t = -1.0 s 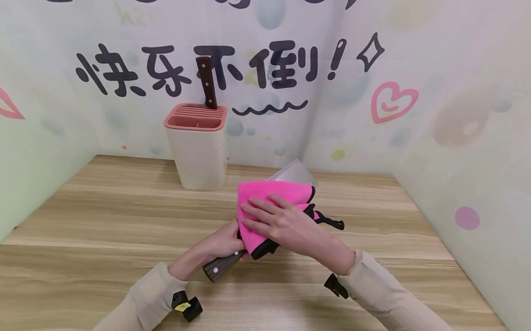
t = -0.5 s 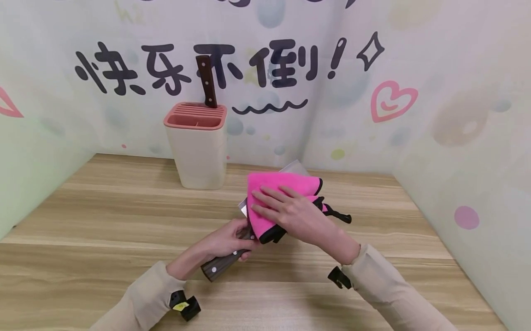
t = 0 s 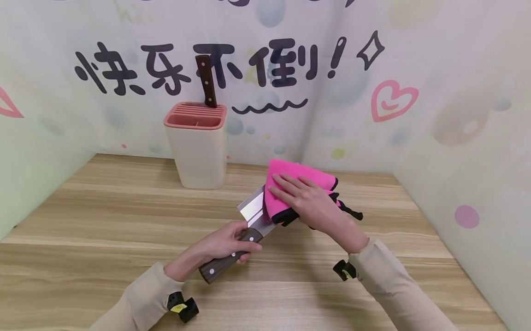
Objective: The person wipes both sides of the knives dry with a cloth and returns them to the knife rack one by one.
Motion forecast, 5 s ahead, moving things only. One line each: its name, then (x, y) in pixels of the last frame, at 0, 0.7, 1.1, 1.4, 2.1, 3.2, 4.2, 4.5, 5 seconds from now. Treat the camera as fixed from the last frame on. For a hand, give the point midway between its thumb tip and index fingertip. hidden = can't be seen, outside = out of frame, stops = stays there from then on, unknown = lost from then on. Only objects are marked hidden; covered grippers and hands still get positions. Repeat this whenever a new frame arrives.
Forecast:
steel cleaver with dark wooden handle: (258, 215) (257, 215) (254, 215) (250, 213) (242, 207) (245, 206) (248, 205) (251, 204) (259, 200)
pink cloth with black trim: (299, 188) (310, 183) (315, 182) (314, 183) (315, 197) (313, 216) (314, 220) stops
left hand: (259, 246) (257, 248) (252, 249) (247, 248) (238, 239) (243, 238) (243, 238) (247, 235) (260, 234)
right hand: (279, 197) (296, 190) (301, 189) (304, 192) (308, 201) (299, 216) (281, 226) (267, 225) (251, 218)

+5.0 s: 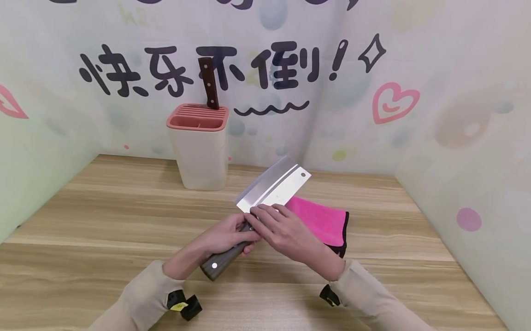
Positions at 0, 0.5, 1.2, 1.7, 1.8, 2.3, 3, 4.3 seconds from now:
steel cleaver with dark wooden handle: (261, 201) (265, 201) (269, 196) (264, 194) (265, 193) (264, 186) (249, 188) (179, 107)
left hand: (262, 235) (265, 237) (266, 216) (270, 204) (268, 199) (270, 186) (259, 168) (192, 68)
right hand: (253, 219) (253, 217) (266, 202) (267, 194) (268, 194) (261, 189) (249, 179) (225, 140)

